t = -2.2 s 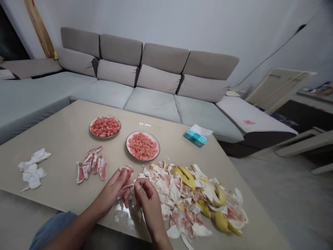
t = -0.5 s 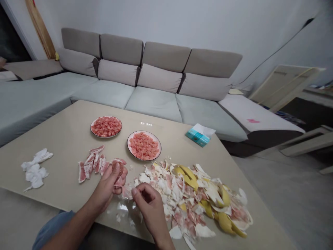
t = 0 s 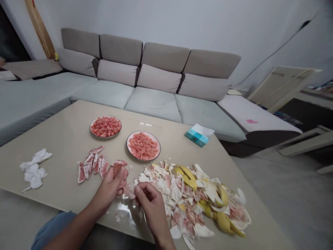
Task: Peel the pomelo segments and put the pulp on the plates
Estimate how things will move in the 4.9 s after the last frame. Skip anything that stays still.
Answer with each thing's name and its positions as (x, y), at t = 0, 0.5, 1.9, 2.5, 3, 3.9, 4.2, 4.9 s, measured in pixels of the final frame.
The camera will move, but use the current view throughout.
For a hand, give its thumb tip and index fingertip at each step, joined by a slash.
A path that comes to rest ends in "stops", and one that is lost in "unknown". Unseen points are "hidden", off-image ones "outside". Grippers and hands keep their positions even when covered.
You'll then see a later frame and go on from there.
pink pomelo segment: (120, 176) (121, 177) (125, 182) (124, 181) (121, 179) (131, 173) (127, 176) (124, 170)
right hand: (135, 186)/(134, 195) (147, 181)/(144, 177) (130, 198)/(130, 208) (128, 192)/(128, 205) (127, 194)/(124, 201) (141, 188)/(139, 185) (141, 190)/(139, 189) (144, 192)/(142, 193)

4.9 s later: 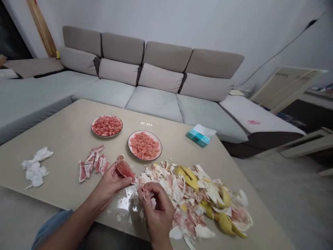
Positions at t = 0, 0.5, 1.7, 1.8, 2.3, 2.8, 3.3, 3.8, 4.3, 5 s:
pink pomelo segment: (125, 170) (122, 167) (131, 197) (131, 196) (125, 185) (132, 187) (133, 187) (128, 193) (131, 189) (133, 189)
left hand: (133, 178)/(128, 168) (133, 174)/(125, 165) (140, 188)/(145, 183) (141, 186)/(146, 185) (132, 173)/(138, 172) (134, 175)/(142, 171) (140, 187)/(144, 176) (139, 183)/(142, 176) (140, 186)/(143, 178) (141, 190)/(143, 188)
right hand: (146, 192)/(144, 193) (149, 181)/(150, 183) (145, 187)/(142, 189) (144, 187)/(141, 189) (156, 181)/(154, 184) (154, 179)/(155, 183) (145, 187)/(140, 181) (144, 191)/(138, 183) (142, 189)/(137, 186) (143, 185)/(142, 193)

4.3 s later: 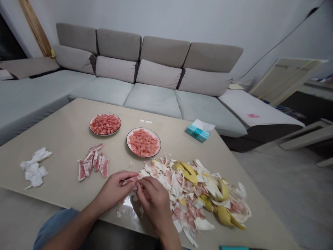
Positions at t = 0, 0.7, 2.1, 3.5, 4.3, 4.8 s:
left hand: (138, 182)/(141, 174) (140, 186)/(142, 184) (134, 183)/(138, 180) (139, 181)/(140, 185) (136, 175)/(137, 178) (138, 178)/(138, 183)
right hand: (140, 186)/(136, 183) (142, 182)/(140, 189) (139, 183)/(136, 184) (147, 178)/(144, 182) (140, 182)/(141, 179) (142, 181)/(140, 185)

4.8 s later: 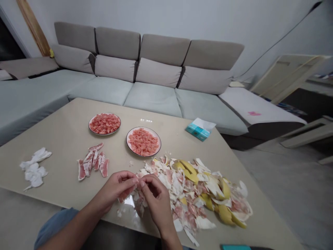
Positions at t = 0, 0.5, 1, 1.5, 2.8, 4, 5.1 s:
pink pomelo segment: (128, 189) (129, 194) (132, 187) (130, 190) (120, 176) (132, 186) (129, 181)
left hand: (138, 178)/(138, 183) (138, 178)/(140, 181) (140, 180)/(141, 180) (138, 178)/(138, 180) (127, 165)/(128, 165) (140, 187)/(140, 187) (137, 183)/(137, 185)
right hand: (141, 180)/(140, 184) (144, 179)/(142, 185) (144, 179)/(141, 185) (140, 182)/(140, 186) (137, 191)/(137, 198) (146, 178)/(142, 182) (136, 180)/(135, 179)

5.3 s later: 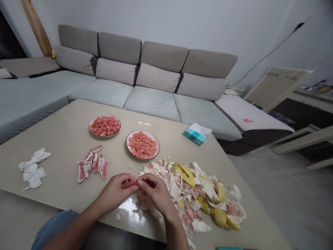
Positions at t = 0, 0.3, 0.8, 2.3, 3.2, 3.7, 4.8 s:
left hand: (138, 185)/(138, 188) (140, 185)/(140, 185) (138, 180)/(137, 180) (138, 183)/(136, 181) (135, 180)/(135, 179) (133, 179)/(134, 178) (137, 177)/(138, 181)
right hand: (138, 180)/(137, 183) (140, 178)/(138, 182) (147, 171)/(144, 174) (138, 177)/(137, 180) (138, 176)/(137, 178) (138, 172)/(137, 173) (143, 170)/(141, 168)

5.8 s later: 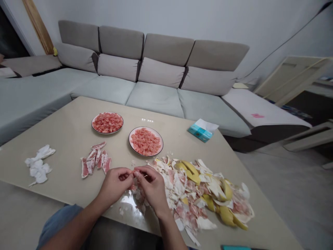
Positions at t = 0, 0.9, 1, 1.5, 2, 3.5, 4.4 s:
pink pomelo segment: (130, 181) (129, 185) (129, 186) (131, 189) (135, 181) (136, 178) (134, 178)
left hand: (135, 174)/(136, 181) (136, 175)/(137, 182) (137, 175)/(138, 182) (140, 173)/(141, 187) (143, 185)/(142, 180) (141, 179)/(138, 175) (137, 179)/(141, 176)
right hand: (136, 172)/(134, 170) (147, 158)/(146, 152) (148, 156)/(149, 149) (145, 174)/(142, 175) (146, 182)/(144, 180) (149, 181)/(147, 184) (142, 175)/(140, 174)

